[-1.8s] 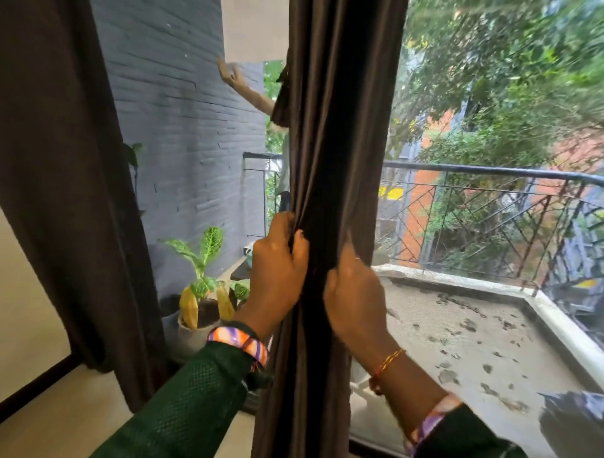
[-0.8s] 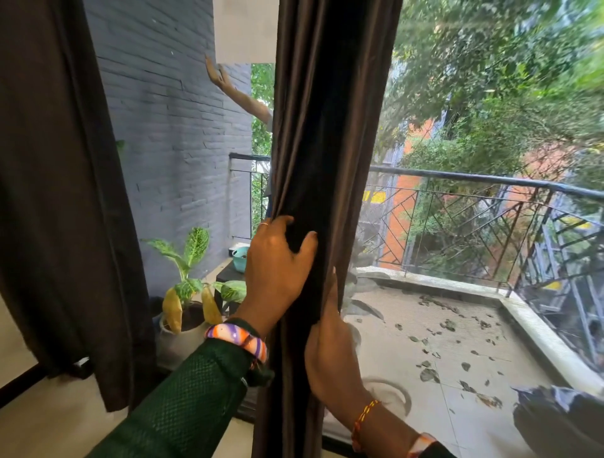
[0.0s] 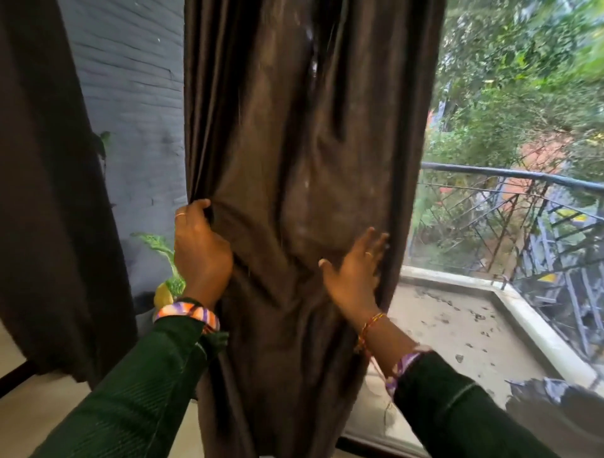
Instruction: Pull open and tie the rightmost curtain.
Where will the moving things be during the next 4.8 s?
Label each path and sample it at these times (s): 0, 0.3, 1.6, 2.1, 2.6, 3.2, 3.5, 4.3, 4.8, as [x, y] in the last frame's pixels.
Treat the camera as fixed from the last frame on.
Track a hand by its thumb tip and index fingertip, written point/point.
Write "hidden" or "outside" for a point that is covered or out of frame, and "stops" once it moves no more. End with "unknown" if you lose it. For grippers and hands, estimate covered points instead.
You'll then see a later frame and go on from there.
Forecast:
dark brown curtain: [302, 217] [256, 208] [274, 212] [271, 213] [264, 209] [298, 148] outside outside outside
left hand: [205, 229]/[202, 199] [162, 230]/[160, 194] [207, 215]/[206, 231] [248, 231]/[247, 249] [244, 228]/[240, 238] [283, 199]/[282, 198] [341, 51]/[292, 36] [353, 14]/[362, 15] [378, 14]/outside
right hand: [321, 260]/[372, 228] [301, 223]/[314, 230] [311, 221]/[351, 209] [263, 289]/[270, 233] [232, 324]/[238, 284] [293, 137]/[275, 153] [291, 119]/[289, 121] [344, 39]/[324, 36] [420, 4]/[345, 27]

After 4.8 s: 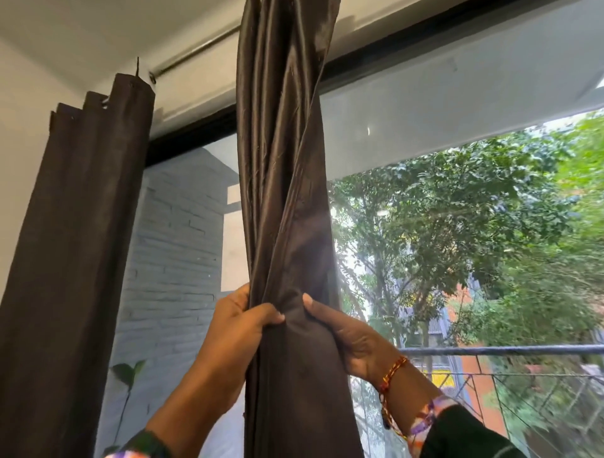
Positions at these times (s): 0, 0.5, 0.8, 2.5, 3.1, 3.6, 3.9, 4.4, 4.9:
dark brown curtain: [293, 246] [279, 254] [274, 258] [283, 264] [286, 282] [290, 295] [292, 294] [287, 287] [278, 279]
brown fabric tieback strap: hidden [220, 280] hidden [356, 203] [319, 225] [303, 250] [298, 253] [286, 250] [281, 237]
left hand: [280, 314]/[293, 291] [258, 308]/[257, 262] [264, 323]/[276, 288] [248, 239]/[238, 220] [283, 247]/[293, 227] [297, 279]/[301, 279] unknown
right hand: [302, 310]/[275, 310] [271, 313]/[259, 305] [266, 312]/[252, 306] [292, 209]/[358, 174] [301, 240]/[352, 190] [303, 260]/[311, 204] [286, 256]/[302, 224] [281, 261]/[280, 250] [285, 225]/[282, 231]

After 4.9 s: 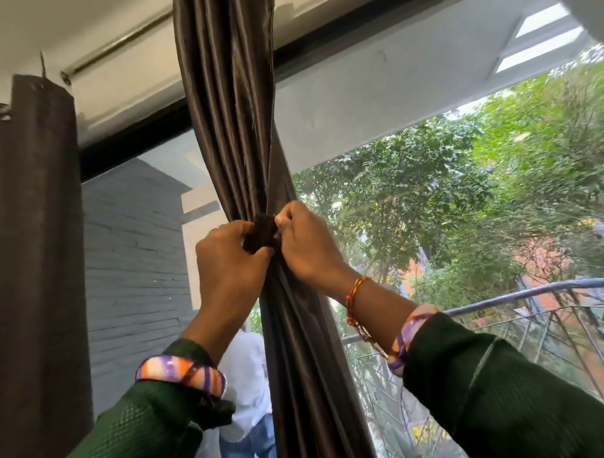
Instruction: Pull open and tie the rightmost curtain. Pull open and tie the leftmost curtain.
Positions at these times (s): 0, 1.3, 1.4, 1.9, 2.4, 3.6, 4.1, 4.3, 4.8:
dark brown curtain: [278, 274] [269, 292] [269, 295] [293, 313] outside [265, 449] [207, 9] stops
brown fabric tieback strap: [262, 232] [263, 267] [264, 270] [272, 285] [272, 285] [272, 285] [272, 285] hidden hidden
left hand: [271, 242]/[259, 219] [255, 262]/[259, 263] [250, 269]/[258, 272] [313, 350]/[299, 331] outside outside outside outside outside
right hand: [276, 212]/[274, 219] [264, 272]/[285, 289] [270, 275]/[291, 290] [297, 324]/[299, 312] outside outside outside outside outside

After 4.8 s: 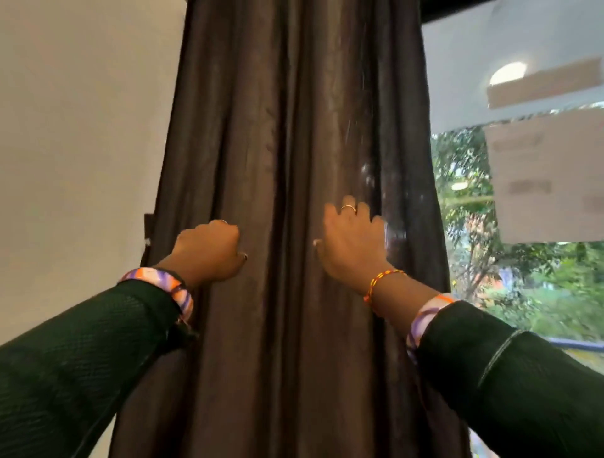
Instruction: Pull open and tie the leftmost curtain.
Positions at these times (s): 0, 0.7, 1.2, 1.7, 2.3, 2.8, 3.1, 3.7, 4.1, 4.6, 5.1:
dark brown curtain: [293, 227] [288, 149] [306, 123] [276, 138] [220, 152] [190, 157] [173, 164] [229, 162] [228, 156] [210, 164] [264, 146]
left hand: [249, 251]/[235, 235] [244, 150]/[232, 137] [284, 127]/[270, 111] [259, 107]/[238, 98] [180, 135]/[165, 136] [167, 151]/[165, 150] [164, 155]/[169, 167] [207, 131]/[190, 119] [202, 131]/[194, 133] [195, 159]/[200, 167] [250, 119]/[247, 111]
right hand: [322, 237]/[330, 211] [350, 109]/[392, 94] [382, 97]/[414, 58] [299, 114]/[313, 90] [236, 120]/[235, 96] [179, 137]/[177, 119] [168, 144]/[163, 122] [238, 141]/[228, 115] [239, 132]/[231, 106] [219, 151]/[215, 123] [261, 131]/[257, 105]

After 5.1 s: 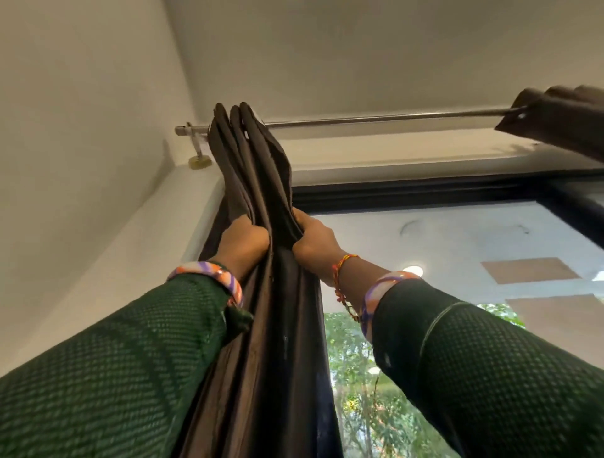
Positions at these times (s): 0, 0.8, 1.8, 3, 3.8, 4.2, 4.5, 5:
dark brown curtain: [274, 274] [340, 334] outside hidden hidden hidden hidden hidden
left hand: [267, 230]/[258, 222] [340, 309]/[319, 305] outside unknown
right hand: [286, 248]/[283, 215] [355, 295]/[360, 243] outside unknown

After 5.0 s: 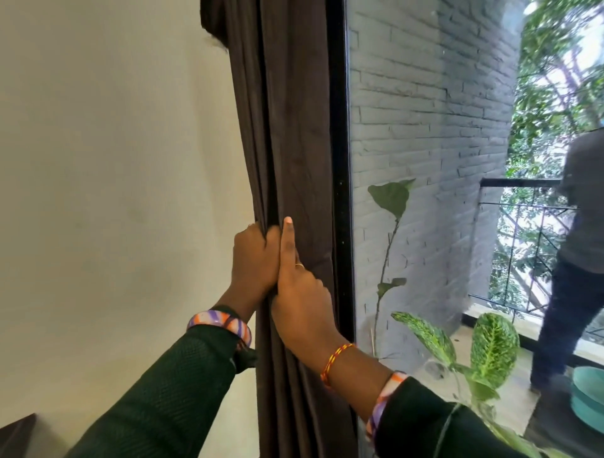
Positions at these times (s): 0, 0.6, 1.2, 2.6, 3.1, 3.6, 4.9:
dark brown curtain: [294, 217] [280, 224] [318, 174] outside outside outside outside
brown fabric tieback strap: [213, 21] [213, 21] [213, 21] outside outside hidden outside
left hand: [277, 217]/[282, 240] [268, 214]/[217, 170] [311, 212]/[293, 207] outside outside outside outside
right hand: [278, 279]/[299, 219] [265, 313]/[254, 258] [219, 47]/outside [317, 38]/outside [296, 32]/outside outside outside

